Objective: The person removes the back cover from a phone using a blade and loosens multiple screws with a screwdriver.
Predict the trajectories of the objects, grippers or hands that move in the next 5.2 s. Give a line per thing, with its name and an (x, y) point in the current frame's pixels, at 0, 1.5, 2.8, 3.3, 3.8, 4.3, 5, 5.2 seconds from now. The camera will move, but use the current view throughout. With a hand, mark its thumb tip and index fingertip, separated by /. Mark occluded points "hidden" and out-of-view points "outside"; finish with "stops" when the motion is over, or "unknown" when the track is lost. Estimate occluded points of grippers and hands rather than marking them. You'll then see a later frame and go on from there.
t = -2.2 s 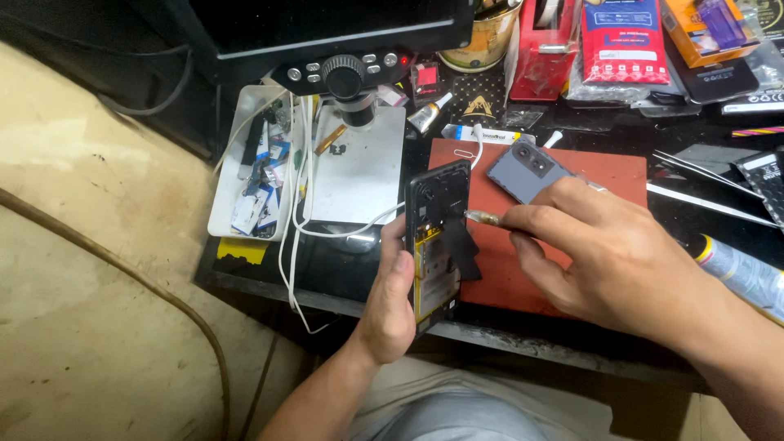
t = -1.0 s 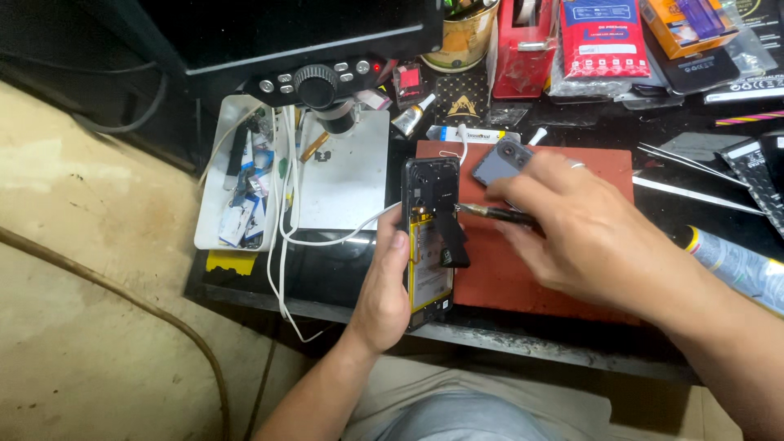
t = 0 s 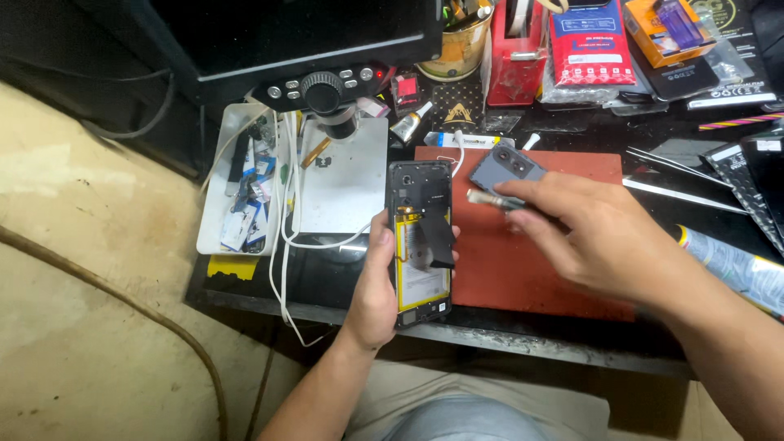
black precision screwdriver with metal tip: (514, 205) hidden (488, 223) (481, 219) (483, 219) (485, 217) (459, 220) (452, 219)
left hand: (389, 230)/(419, 212) (384, 237)/(413, 212) (404, 242)/(422, 202) (405, 236)/(427, 199) (398, 231)/(421, 198) (398, 230)/(422, 198) (403, 236)/(421, 196) (404, 234)/(424, 196)
right hand: (517, 221)/(501, 189) (617, 159)/(570, 111) (467, 251)/(484, 195) (483, 223)/(469, 202) (472, 234)/(471, 200) (484, 232)/(481, 213) (473, 230)/(440, 216) (466, 237)/(456, 212)

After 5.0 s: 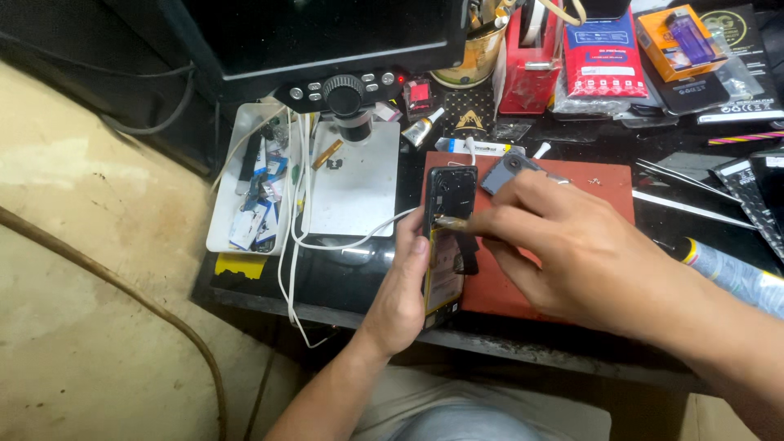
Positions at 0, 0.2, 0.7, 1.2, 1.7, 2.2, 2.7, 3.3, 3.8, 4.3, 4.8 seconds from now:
black precision screwdriver with metal tip: (478, 228) (469, 227) (479, 228) (479, 232) (499, 228) (507, 213) (516, 207) (505, 204) (507, 202) (514, 206) (537, 205)
left hand: (419, 242)/(436, 203) (421, 240)/(440, 203) (421, 240)/(442, 203) (419, 241)/(441, 204) (412, 241)/(441, 212) (409, 245)/(436, 216) (418, 248)/(443, 211) (419, 248)/(445, 209) (417, 246)/(444, 213) (413, 246)/(442, 216) (404, 245)/(440, 226)
right hand: (491, 239)/(459, 223) (483, 245)/(473, 220) (487, 236)/(480, 205) (486, 246)/(471, 218) (492, 241)/(486, 218) (504, 222)/(503, 208) (510, 215)/(513, 199) (511, 216)/(512, 201) (519, 205)/(511, 181) (511, 216)/(501, 194) (543, 208)/(537, 198)

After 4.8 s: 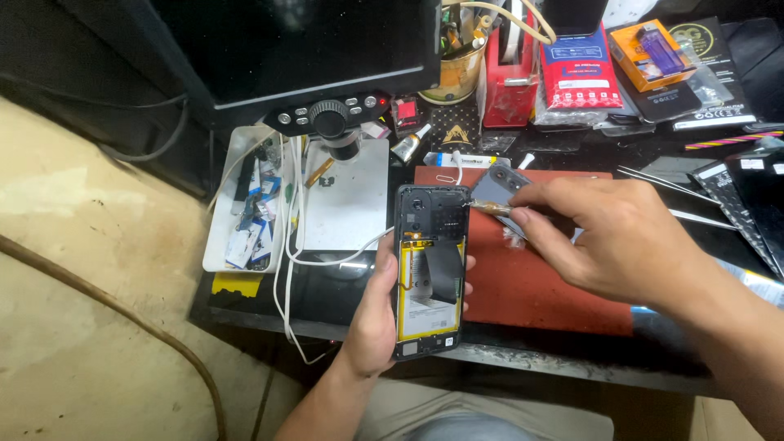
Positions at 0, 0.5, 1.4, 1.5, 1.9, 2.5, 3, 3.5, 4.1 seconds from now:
left hand: (391, 257)/(426, 237) (416, 264)/(434, 226) (407, 262)/(431, 228) (409, 261)/(430, 226) (404, 260)/(430, 232) (402, 266)/(431, 233) (415, 270)/(432, 231) (413, 266)/(432, 226) (410, 264)/(434, 229)
right hand: (522, 216)/(517, 207) (513, 222)/(524, 221) (510, 231)/(501, 203) (499, 241)/(507, 186) (510, 226)/(504, 212) (519, 224)/(513, 204) (517, 215)/(534, 219) (506, 222)/(509, 174) (519, 216)/(515, 190)

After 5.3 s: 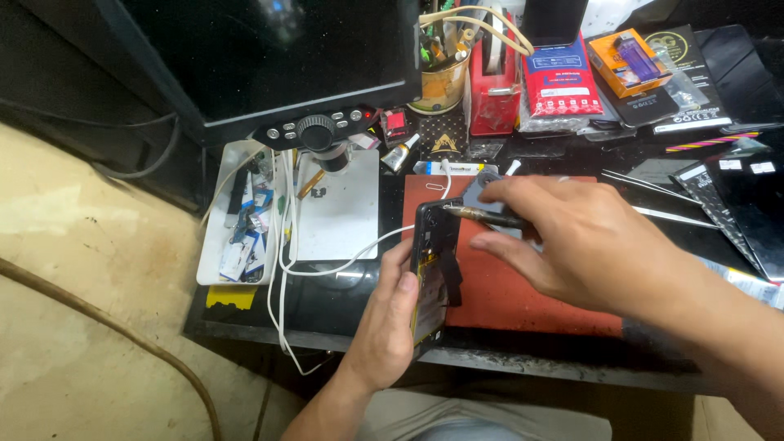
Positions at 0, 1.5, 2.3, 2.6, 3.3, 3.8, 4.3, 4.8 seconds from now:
left hand: (408, 274)/(426, 236) (408, 263)/(430, 233) (415, 262)/(434, 228) (412, 257)/(433, 226) (409, 256)/(431, 227) (409, 255)/(433, 228) (411, 259)/(437, 226) (421, 262)/(440, 227)
right hand: (477, 245)/(485, 199) (489, 222)/(487, 203) (483, 238)/(483, 201) (476, 230)/(481, 189) (484, 232)/(474, 206) (487, 233)/(480, 214) (485, 244)/(486, 220) (475, 252)/(476, 213)

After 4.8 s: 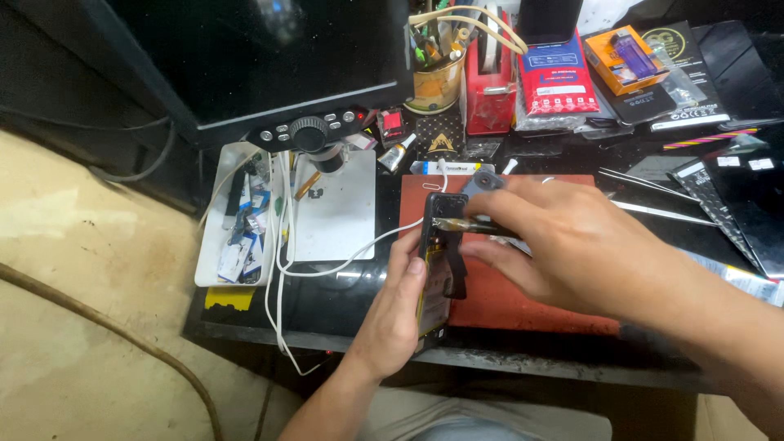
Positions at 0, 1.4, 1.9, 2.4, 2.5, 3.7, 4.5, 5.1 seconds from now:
black precision screwdriver with metal tip: (485, 227) (476, 224) (485, 226) (492, 211) (493, 210) (475, 204) (495, 206) (505, 205)
right hand: (467, 251)/(468, 211) (490, 223)/(477, 199) (474, 246)/(471, 200) (484, 223)/(477, 201) (483, 223)/(476, 200) (483, 216)/(511, 223) (479, 227)/(480, 178) (497, 218)/(493, 195)

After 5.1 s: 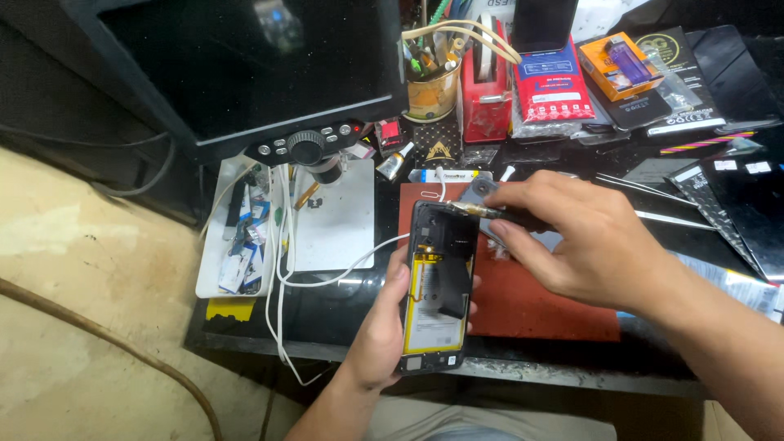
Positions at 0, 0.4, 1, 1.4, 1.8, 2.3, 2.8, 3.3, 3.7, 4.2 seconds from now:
opened black phone with exposed battery: (439, 287) (433, 288) (399, 295) (403, 300) (400, 297) (377, 296) (340, 307) (355, 314) (360, 317) (373, 314)
black precision screwdriver with metal tip: (501, 214) (512, 220) (614, 199) (598, 209) (582, 215) (577, 220) (570, 224) (563, 229) stops
metal SIM ejector pin: (430, 194) (430, 194) (430, 194) (430, 194) (430, 194) (430, 194) (415, 217) (393, 254) (392, 258) (410, 260)
left hand: (404, 269)/(432, 244) (393, 265)/(434, 254) (358, 272)/(425, 262) (362, 273)/(436, 271) (363, 270)/(432, 275) (335, 277)/(406, 271) (290, 300)/(379, 287) (307, 291)/(403, 311) (310, 294)/(410, 312) (320, 297)/(427, 307)
right hand: (493, 227)/(489, 204) (507, 235)/(503, 210) (600, 212)/(575, 187) (589, 223)/(565, 192) (583, 226)/(570, 207) (496, 193)/(494, 185) (427, 196)/(436, 201) (404, 259)/(411, 247) (405, 264)/(413, 253) (422, 263)/(427, 257)

